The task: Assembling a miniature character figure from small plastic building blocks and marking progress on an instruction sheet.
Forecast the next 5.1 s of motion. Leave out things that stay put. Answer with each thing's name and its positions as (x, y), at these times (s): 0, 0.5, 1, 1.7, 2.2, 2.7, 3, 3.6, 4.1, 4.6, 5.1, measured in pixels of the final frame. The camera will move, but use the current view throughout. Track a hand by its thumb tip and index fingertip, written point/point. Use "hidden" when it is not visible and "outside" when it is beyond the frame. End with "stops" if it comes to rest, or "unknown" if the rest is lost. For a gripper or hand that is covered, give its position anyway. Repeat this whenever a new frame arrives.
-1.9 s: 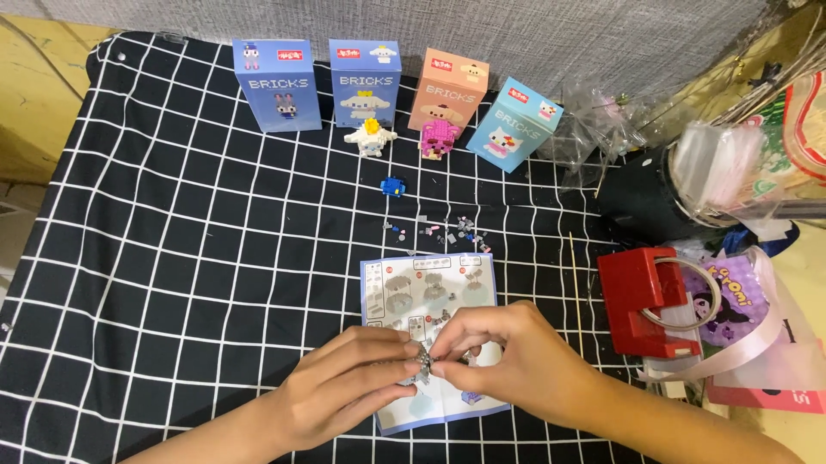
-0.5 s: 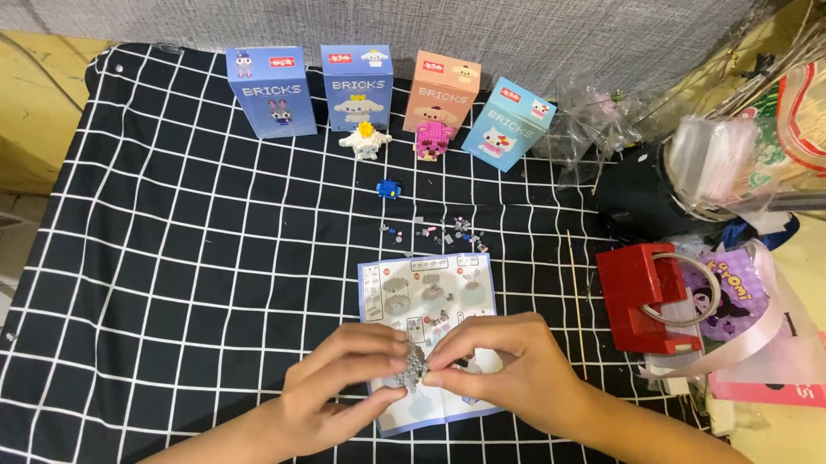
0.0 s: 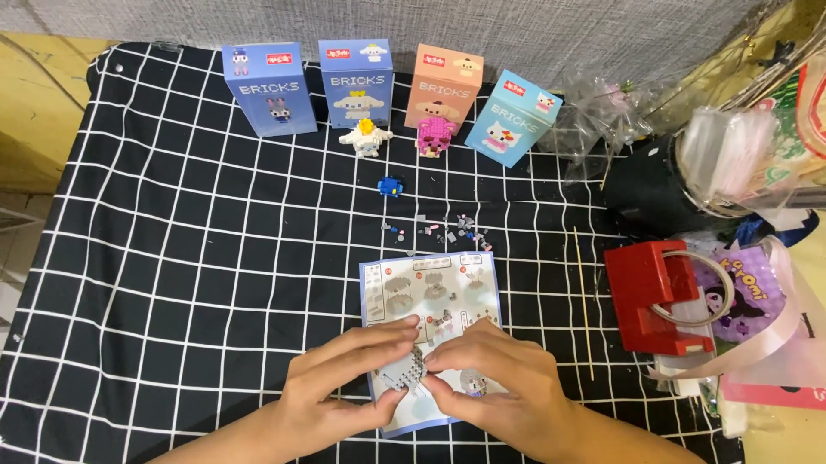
grey brick figure head: (404, 370) (403, 379) (396, 376) (399, 364) (401, 360) (405, 362) (405, 359) (401, 354) (402, 368) (404, 375) (402, 351)
left hand: (408, 391)/(408, 345) (407, 401)/(410, 360) (407, 403)/(397, 348) (410, 392)/(408, 333) (408, 386)/(405, 328) (409, 388)/(411, 334) (408, 387)/(412, 333) (403, 376)/(410, 327) (393, 382)/(416, 334) (396, 393)/(415, 350) (390, 332)/(422, 344)
right hand: (421, 381)/(429, 368) (420, 386)/(431, 379) (429, 390)/(423, 384) (428, 376)/(426, 365) (427, 377)/(426, 360) (435, 374)/(427, 362) (430, 370)/(426, 361) (430, 372)/(427, 357) (464, 383)/(467, 370) (456, 379)/(447, 367) (434, 359)/(422, 336)

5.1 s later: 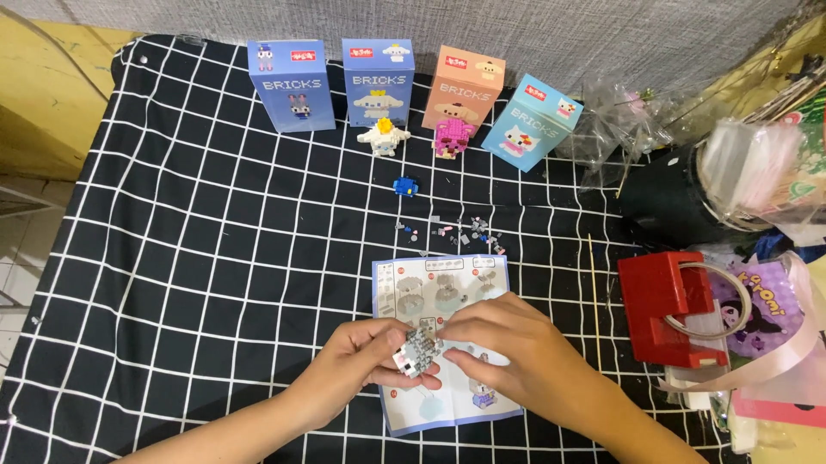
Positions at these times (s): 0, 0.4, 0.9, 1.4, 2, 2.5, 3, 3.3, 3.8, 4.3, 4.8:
grey brick figure head: (416, 352) (418, 353) (416, 352) (411, 351) (416, 360) (413, 371) (414, 367) (408, 339) (378, 288) (393, 295) (407, 337)
left hand: (404, 333)/(435, 346) (410, 339)/(431, 356) (422, 364)/(443, 356) (420, 367)/(439, 358) (423, 393)/(437, 343) (416, 396)/(435, 341) (416, 388)/(434, 343) (413, 366)/(423, 317) (379, 303)/(386, 272) (392, 312)/(406, 273) (408, 369)/(423, 310)
right hand: (447, 362)/(436, 338) (443, 366)/(436, 346) (445, 364)/(432, 348) (443, 365)/(427, 350) (450, 388)/(437, 373) (441, 401)/(446, 403) (434, 388)/(449, 406) (443, 356)/(442, 368) (468, 327)/(464, 327) (446, 330)/(442, 328) (444, 371)/(436, 359)

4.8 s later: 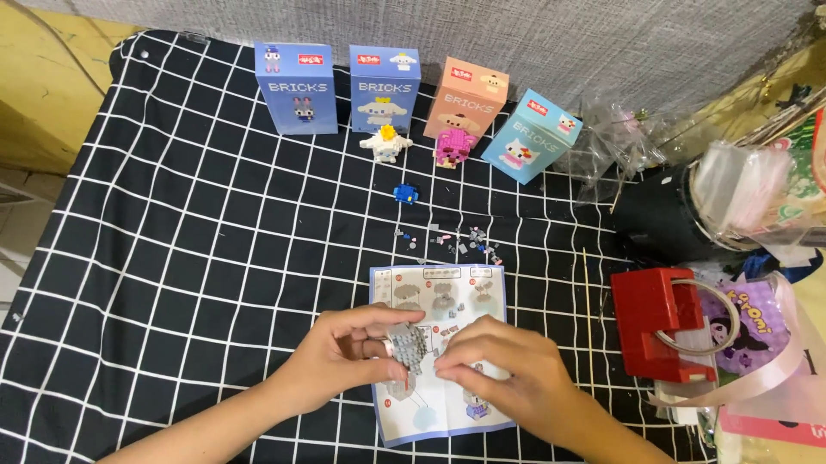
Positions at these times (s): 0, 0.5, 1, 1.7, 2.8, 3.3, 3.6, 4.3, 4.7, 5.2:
grey brick figure head: (405, 345) (407, 351) (405, 347) (406, 339) (400, 323) stops
left hand: (406, 378)/(422, 318) (410, 383)/(422, 325) (409, 376)/(421, 319) (411, 369)/(414, 313) (407, 348)/(401, 311) (407, 349)/(400, 312) (406, 352)/(401, 316) (406, 349)/(405, 313) (407, 353)/(405, 315) (407, 353)/(400, 318)
right hand: (443, 381)/(436, 368) (425, 381)/(424, 374) (430, 378)/(421, 365) (425, 362)/(427, 356) (425, 348)/(426, 338) (427, 354)/(419, 344) (415, 353)/(429, 347) (427, 357)/(419, 351) (446, 384)/(432, 361) (444, 362)/(424, 344)

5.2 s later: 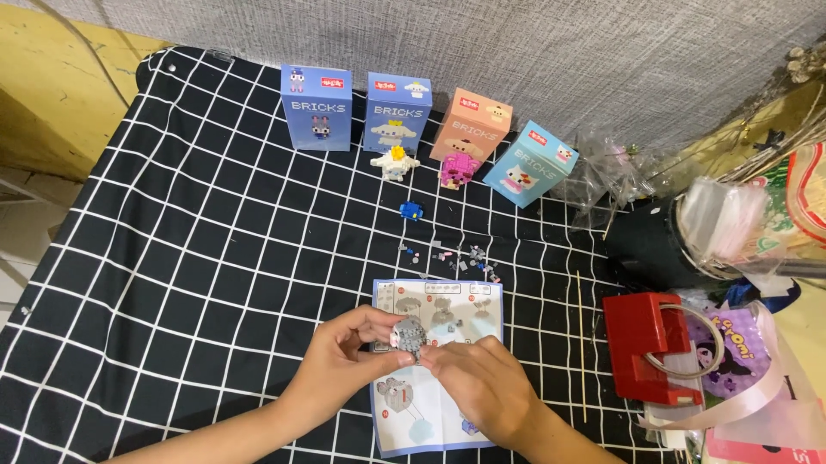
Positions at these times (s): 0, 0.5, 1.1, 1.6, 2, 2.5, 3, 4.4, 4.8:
right hand: (445, 373)/(426, 355) (423, 362)/(434, 355) (424, 363)/(436, 358) (436, 378)/(432, 371) (430, 362)/(437, 368) (436, 372)/(429, 365) (422, 360)/(434, 327) (422, 362)/(417, 326) (421, 368)/(416, 327)

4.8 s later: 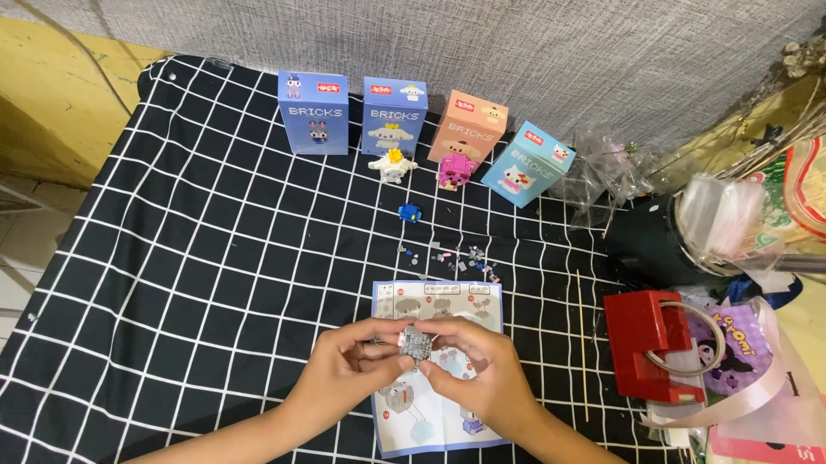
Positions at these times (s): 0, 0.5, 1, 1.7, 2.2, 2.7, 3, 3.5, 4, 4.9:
grey brick figure head: (416, 343) (415, 347) (421, 351) (401, 383) (409, 401) (415, 376) stops
instruction sheet: (440, 366) (440, 366) (440, 366) (440, 366) (439, 362) (450, 338) stops
small black stick tool: hidden hidden (459, 384) (459, 384) (454, 372) (463, 322) (465, 322) (473, 316) (494, 289) (491, 293)
left hand: (410, 367)/(415, 326) (412, 368)/(415, 335) (416, 375)/(428, 321) (420, 418)/(406, 373) (421, 426)/(412, 379) (425, 400)/(415, 360) (416, 417)/(416, 360) (410, 397)/(419, 358) (411, 395)/(418, 356) (408, 391)/(412, 356)
right hand: (419, 367)/(414, 327) (418, 369)/(413, 332) (428, 361)/(413, 323) (459, 403)/(456, 388) (474, 390)/(457, 364) (479, 351)/(461, 337) (470, 346)/(478, 330) (483, 334)/(484, 330) (500, 308)/(506, 301) (475, 320)/(475, 295)

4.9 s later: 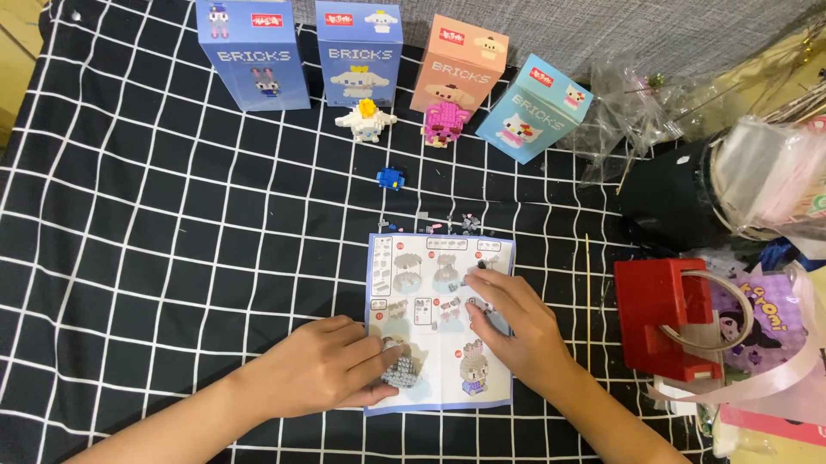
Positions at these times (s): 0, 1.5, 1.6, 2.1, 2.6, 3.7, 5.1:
grey brick figure head: (401, 370) (414, 404) (411, 401) (411, 401) (406, 422) (410, 415) hidden
instruction sheet: (440, 321) (440, 336) (440, 338) (441, 341) (433, 356) stops
left hand: (395, 391)/(397, 351) (404, 427)/(408, 382) (403, 425)/(407, 382) (412, 429)/(413, 376) (408, 455)/(417, 403) (415, 441)/(421, 396) (411, 421)/(431, 404)
right hand: (469, 305)/(468, 279) (460, 358)/(447, 319) (460, 362)/(445, 320) (457, 364)/(444, 325) (453, 394)/(433, 346) (446, 287)/(417, 267) (454, 342)/(432, 326)

